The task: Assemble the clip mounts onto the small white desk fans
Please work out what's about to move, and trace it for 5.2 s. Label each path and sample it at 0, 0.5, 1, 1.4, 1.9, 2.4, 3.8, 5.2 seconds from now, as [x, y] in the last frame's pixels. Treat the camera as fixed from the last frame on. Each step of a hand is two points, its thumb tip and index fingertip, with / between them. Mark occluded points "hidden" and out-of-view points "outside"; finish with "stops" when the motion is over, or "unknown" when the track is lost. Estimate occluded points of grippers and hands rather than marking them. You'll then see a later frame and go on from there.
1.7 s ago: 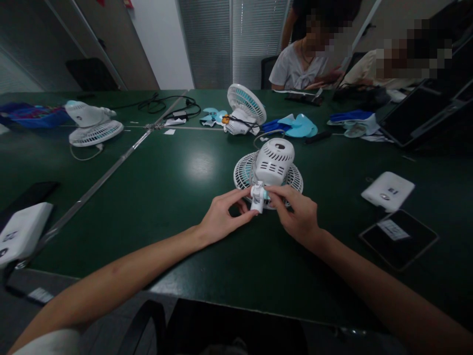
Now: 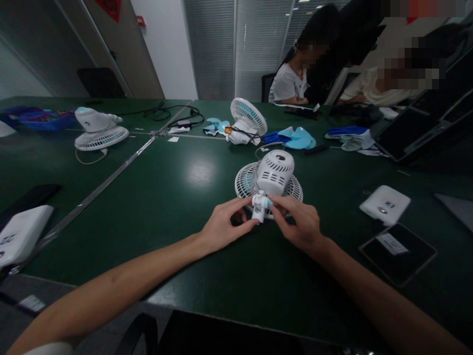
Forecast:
white plastic clip mount: [258, 209] [258, 209] [259, 208] [259, 209] [259, 209] [258, 208] [258, 209] [244, 202]
light blue screw knob: [267, 203] [268, 204] [269, 202] [267, 203] [267, 204] [266, 200] [266, 204] [251, 200]
left hand: [256, 223]/[258, 199] [256, 223]/[258, 198] [256, 223]/[258, 198] [257, 223]/[258, 200] [257, 223]/[259, 199] [256, 222]/[257, 198] [256, 222]/[258, 199] [254, 207]/[253, 192]

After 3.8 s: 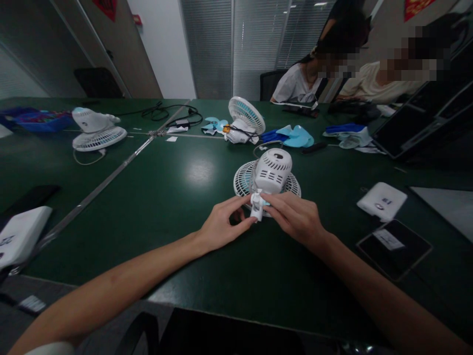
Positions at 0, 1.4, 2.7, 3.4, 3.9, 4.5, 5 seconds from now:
small white desk fan: [270, 177] [269, 179] [165, 143] [166, 144] [168, 145] [259, 178] [273, 189]
white plastic clip mount: [256, 207] [243, 200] hidden hidden [176, 171] [240, 216] [243, 221]
light blue screw knob: [265, 201] [250, 198] [161, 151] hidden hidden hidden hidden
left hand: [255, 220]/[257, 197] [252, 205]/[252, 190] [166, 157]/[161, 145] [168, 155]/[159, 149] [165, 158]/[164, 160] [243, 196]/[239, 197] [244, 199]/[248, 204]
right hand: [272, 209]/[262, 196] [276, 207]/[268, 194] [272, 210]/[261, 201] [270, 211]/[258, 205] [269, 212]/[257, 207] [259, 226]/[247, 218] [249, 233]/[241, 219]

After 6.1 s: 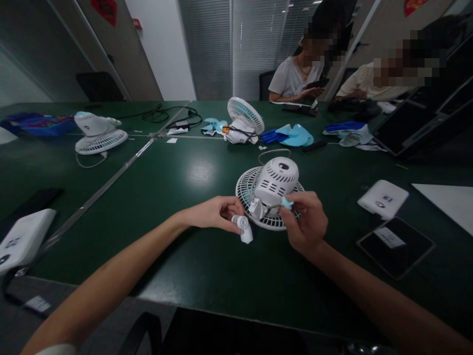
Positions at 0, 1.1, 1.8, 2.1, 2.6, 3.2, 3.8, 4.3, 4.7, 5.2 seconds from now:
white plastic clip mount: [244, 229] [242, 211] [239, 209] [239, 209] [242, 212] [242, 212] [244, 214] stops
light blue screw knob: [287, 203] [261, 211] [259, 213] [258, 212] stops
left hand: [239, 236]/[242, 220] [246, 206]/[243, 199] [242, 202]/[242, 196] [242, 202]/[243, 196] [244, 206]/[245, 199] stops
right hand: [283, 209]/[289, 200] [264, 219]/[264, 212] [265, 219]/[261, 215] [264, 218]/[260, 213] [266, 215]/[256, 208] [258, 218]/[256, 207] [263, 218]/[258, 208] [265, 219]/[259, 206] [263, 217]/[258, 207] [269, 220]/[257, 210]

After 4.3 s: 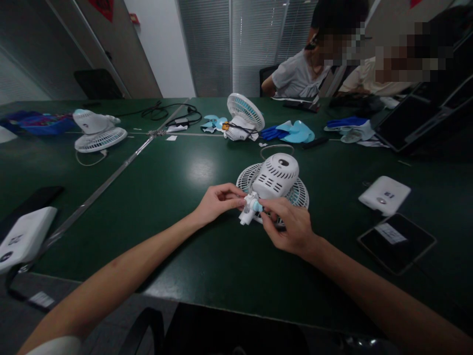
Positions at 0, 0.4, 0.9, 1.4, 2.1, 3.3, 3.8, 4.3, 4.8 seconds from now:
right hand: [265, 216]/[260, 203] [263, 214]/[259, 203] [270, 217]/[257, 207] [264, 214]/[257, 203] [268, 215]/[258, 202] [272, 220]/[264, 216] [269, 222]/[262, 219] [271, 214]/[263, 207] [275, 209]/[264, 197]

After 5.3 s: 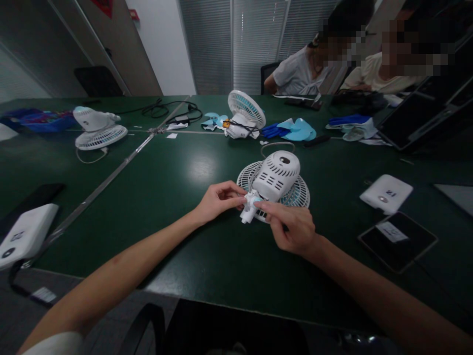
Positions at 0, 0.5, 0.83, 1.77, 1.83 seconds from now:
left hand: [245, 202]/[245, 196] [245, 202]/[245, 196] [246, 203]/[245, 196] [249, 213]/[245, 187] [250, 214]/[250, 188]
right hand: [275, 217]/[264, 205] [273, 220]/[261, 208] [276, 211]/[264, 199] [275, 211]/[264, 196] [274, 213]/[262, 200]

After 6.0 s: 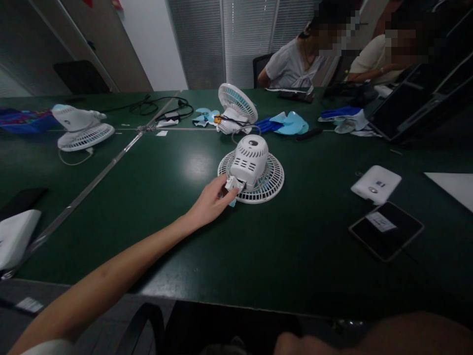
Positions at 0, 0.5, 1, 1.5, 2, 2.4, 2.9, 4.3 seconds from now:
small white desk fan: [251, 168] [267, 181] [268, 178] stops
white plastic clip mount: hidden hidden [222, 206] [223, 201] [236, 201] [239, 195] [239, 199] [245, 203]
light blue screw knob: [232, 203] [232, 203] [232, 203] [245, 202] [262, 201] [256, 202] [259, 197] [254, 201]
left hand: [237, 191]/[238, 188] [246, 202]/[241, 202] [231, 219]/[229, 202] [228, 211]/[235, 200] [244, 211]/[234, 197] [244, 199]/[239, 192] [240, 199]/[238, 195] [246, 206]/[242, 199]

